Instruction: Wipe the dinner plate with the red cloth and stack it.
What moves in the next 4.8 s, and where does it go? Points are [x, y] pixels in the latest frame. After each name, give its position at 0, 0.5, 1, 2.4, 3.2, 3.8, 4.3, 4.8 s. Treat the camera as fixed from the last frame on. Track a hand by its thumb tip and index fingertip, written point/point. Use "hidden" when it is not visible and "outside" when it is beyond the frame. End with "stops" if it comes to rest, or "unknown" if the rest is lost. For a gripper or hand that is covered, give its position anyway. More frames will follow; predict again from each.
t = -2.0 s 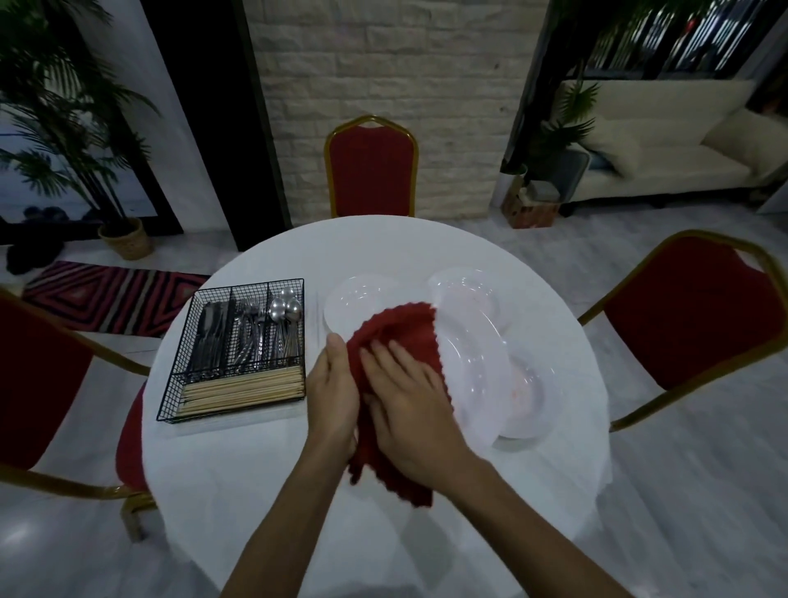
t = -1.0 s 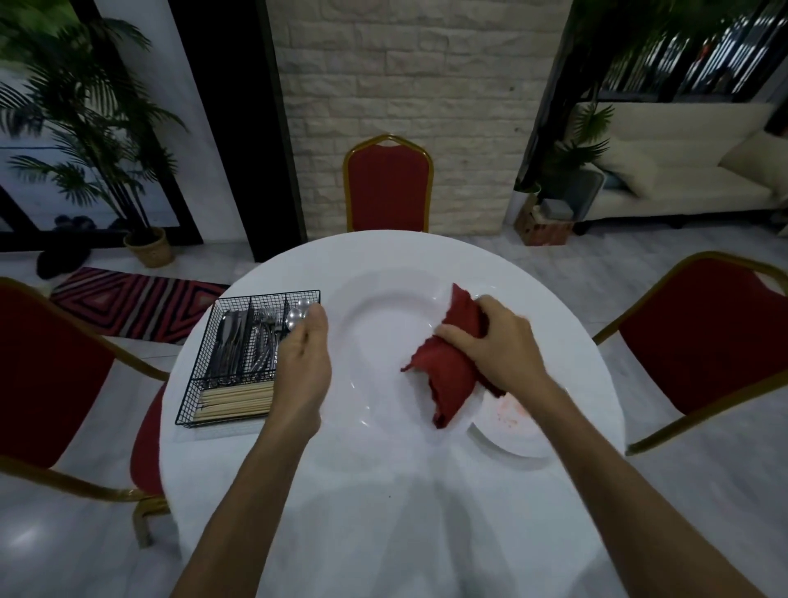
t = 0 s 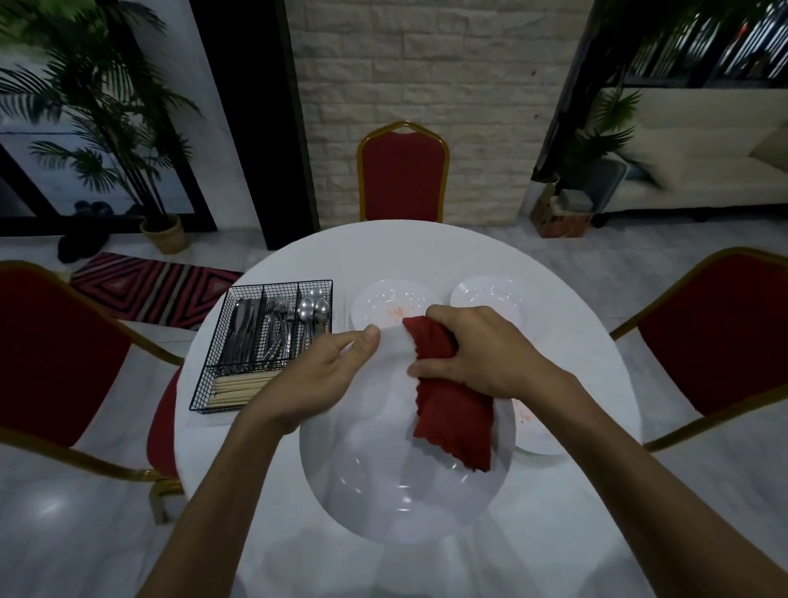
red cloth: [451, 397] [461, 384] [464, 410] [492, 348] [490, 336] [515, 388] [500, 349] [468, 375]
white dinner plate: [406, 434] [411, 405] [429, 363] [438, 325] [434, 341] [455, 398] [442, 360] [407, 309]
left hand: [380, 323]/[398, 353] [380, 306]/[403, 332] [349, 299]/[371, 300] [361, 283]/[385, 278] [353, 249]/[387, 270] [421, 298]/[435, 315] [380, 268]/[405, 281] [312, 259]/[346, 259]
right hand: [407, 368]/[444, 344] [433, 348]/[445, 337] [467, 366]/[457, 380] [501, 298]/[496, 316] [498, 278]/[503, 288] [498, 324]/[498, 343] [500, 285]/[498, 303] [474, 313]/[461, 346]

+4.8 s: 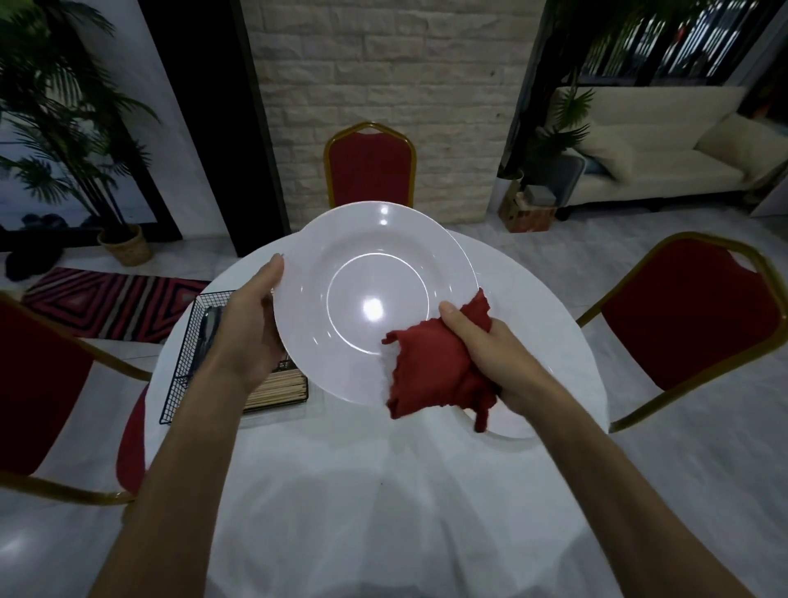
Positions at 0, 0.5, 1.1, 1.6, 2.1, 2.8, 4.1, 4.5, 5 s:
red cloth: [438, 364] [492, 372] [469, 366] [460, 373] [445, 373] [434, 332] [398, 488] [398, 492] [455, 481]
white dinner plate: [376, 303] [405, 390] [434, 430] [381, 338] [399, 362] [387, 381] [342, 482] [346, 480] [348, 483]
left hand: [276, 258]/[312, 257] [381, 319]/[385, 334] [408, 310]/[405, 350] [279, 285]/[307, 290] [303, 300]/[308, 294] [291, 323]/[314, 321] [277, 479]/[286, 482] [279, 480]/[287, 479] [282, 459]/[276, 454]
right hand: [440, 303]/[431, 336] [445, 334]/[448, 334] [421, 340]/[431, 323] [448, 323]/[458, 335] [438, 324]/[467, 321] [450, 357]/[429, 341] [405, 463]/[410, 463] [408, 463]/[412, 465] [468, 455]/[471, 459]

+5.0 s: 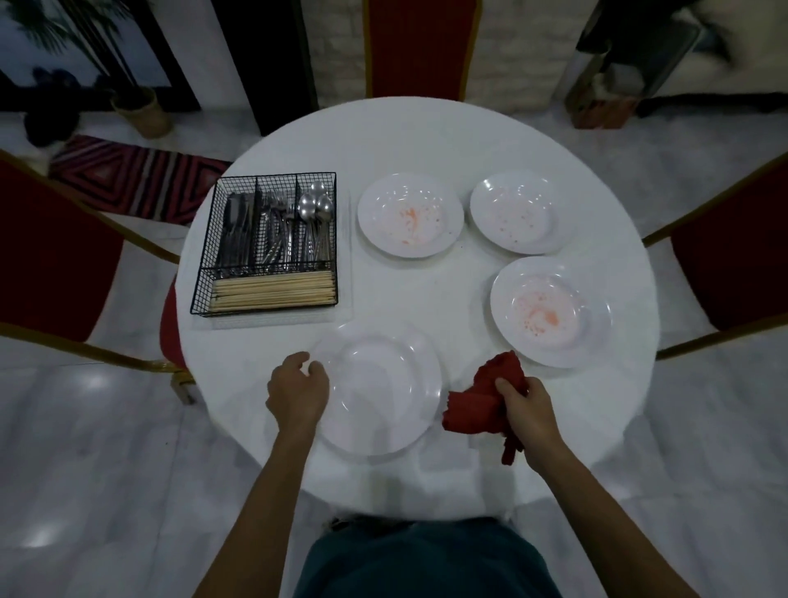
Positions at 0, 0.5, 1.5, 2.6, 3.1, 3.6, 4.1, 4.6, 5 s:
red cloth: [484, 402] [578, 396] [665, 323] [672, 320] [683, 275] [642, 272] [761, 307] [666, 300] [644, 294]
white dinner plate: [549, 312] [549, 312] [579, 321] [653, 285] [648, 292] [649, 317] [624, 335] [646, 323] [660, 328]
left hand: [310, 362]/[304, 355] [489, 326]/[495, 329] [544, 290]/[535, 289] [623, 200]/[585, 216] [601, 219]/[609, 238] [583, 258]/[581, 265] [560, 279]/[564, 292] [577, 262]/[591, 282] [601, 251]/[617, 268]
right hand: [502, 380]/[504, 383] [607, 369]/[601, 369] [689, 290]/[686, 290] [663, 354]/[647, 336] [662, 316]/[642, 285] [605, 338]/[602, 262] outside [661, 334]/[653, 341] [646, 307]/[608, 304]

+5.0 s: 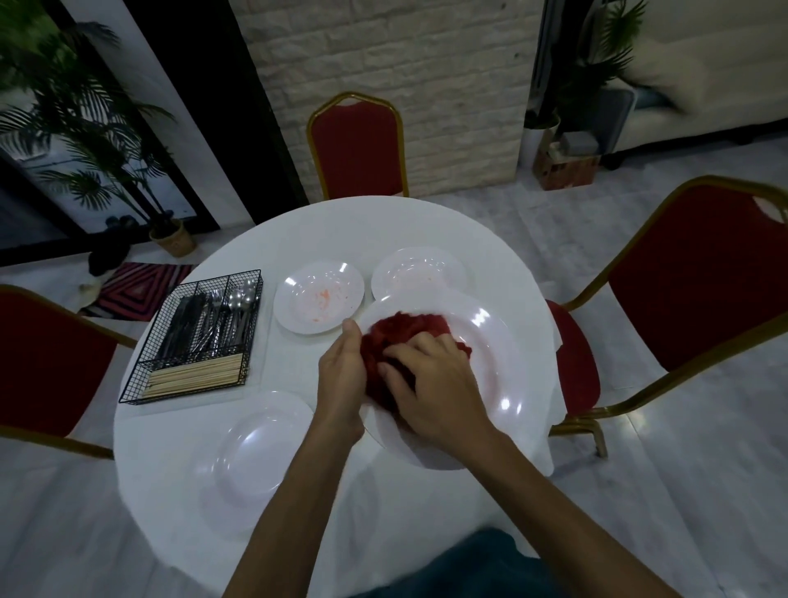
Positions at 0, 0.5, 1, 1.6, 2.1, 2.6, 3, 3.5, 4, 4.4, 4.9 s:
red cloth: [400, 348] [411, 372] [442, 330] [413, 378] [410, 377] [356, 419] [358, 415] [400, 340] [378, 384] [372, 408] [351, 404]
white dinner plate: [438, 377] [397, 338] [408, 359] [415, 353] [358, 341] [394, 341] [425, 350] [443, 390] [395, 388] [359, 356] [356, 333]
left hand: [350, 316]/[382, 327] [308, 287]/[332, 296] [322, 302]/[352, 324] [315, 305]/[346, 317] [263, 298]/[290, 299] [296, 311]/[329, 323] [329, 315]/[365, 347] [333, 357]/[375, 357] [296, 348]/[340, 363] [259, 328]/[287, 326] [252, 293]/[270, 296]
right hand: [386, 360]/[383, 360] [402, 386]/[415, 393] [435, 357]/[445, 349] [361, 384]/[351, 375] [395, 409]/[383, 389] [337, 433]/[342, 380] [349, 398]/[340, 392] [398, 325]/[393, 318] [349, 423]/[358, 376] [381, 453]/[357, 427] [349, 445]/[331, 410]

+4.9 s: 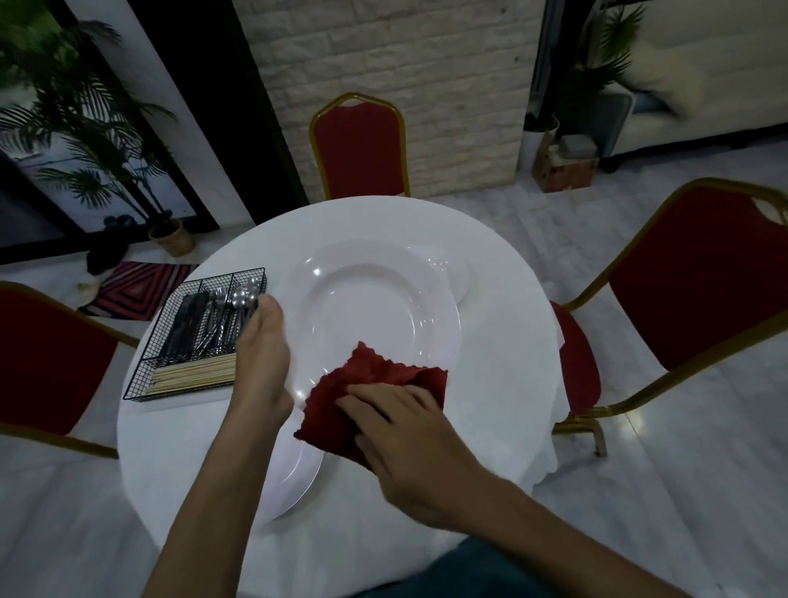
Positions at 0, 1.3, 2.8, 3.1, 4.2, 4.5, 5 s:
red cloth: [363, 397] [393, 296] [399, 373] [464, 330] [407, 370] [450, 372] [455, 353]
white dinner plate: [367, 328] [412, 314] [447, 334] [433, 333] [451, 366] [419, 346] [450, 363]
left hand: [267, 286]/[281, 291] [320, 290]/[344, 283] [359, 290]/[389, 310] [346, 286]/[374, 296] [374, 296]/[404, 316] [332, 285]/[358, 291] [373, 288]/[399, 298]
right hand: [362, 437]/[343, 403] [376, 339]/[370, 282] [401, 360]/[394, 349] [472, 314]/[481, 309] [398, 336]/[404, 328] [452, 334]/[460, 327] [463, 313]/[471, 309]

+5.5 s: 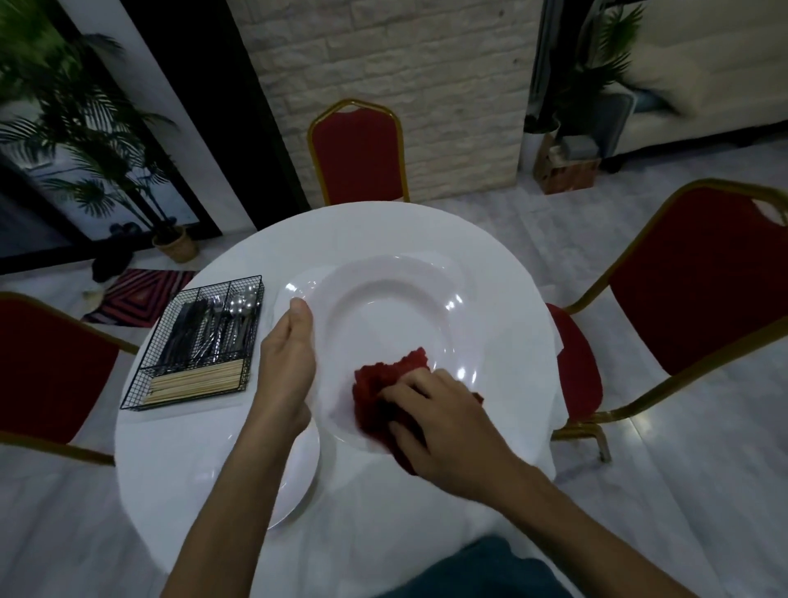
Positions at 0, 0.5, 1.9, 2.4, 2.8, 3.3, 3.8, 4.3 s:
red cloth: [388, 395] [375, 412] [417, 318] [431, 341] [458, 333] [449, 335] [474, 316] [461, 320]
white dinner plate: [392, 353] [389, 342] [451, 415] [440, 436] [402, 382] [426, 419] [403, 315] [424, 392]
left hand: [298, 293]/[324, 299] [300, 282]/[319, 285] [390, 308]/[419, 321] [390, 316]/[415, 328] [322, 295]/[349, 299] [386, 303]/[409, 311] [311, 257]/[334, 252] [376, 280]/[400, 295]
right hand: [393, 420]/[381, 397] [368, 405]/[377, 396] [412, 305]/[414, 283] [409, 321]/[440, 322] [449, 301]/[474, 325] [418, 313]/[451, 317] [475, 278]/[476, 297] [431, 301]/[461, 305]

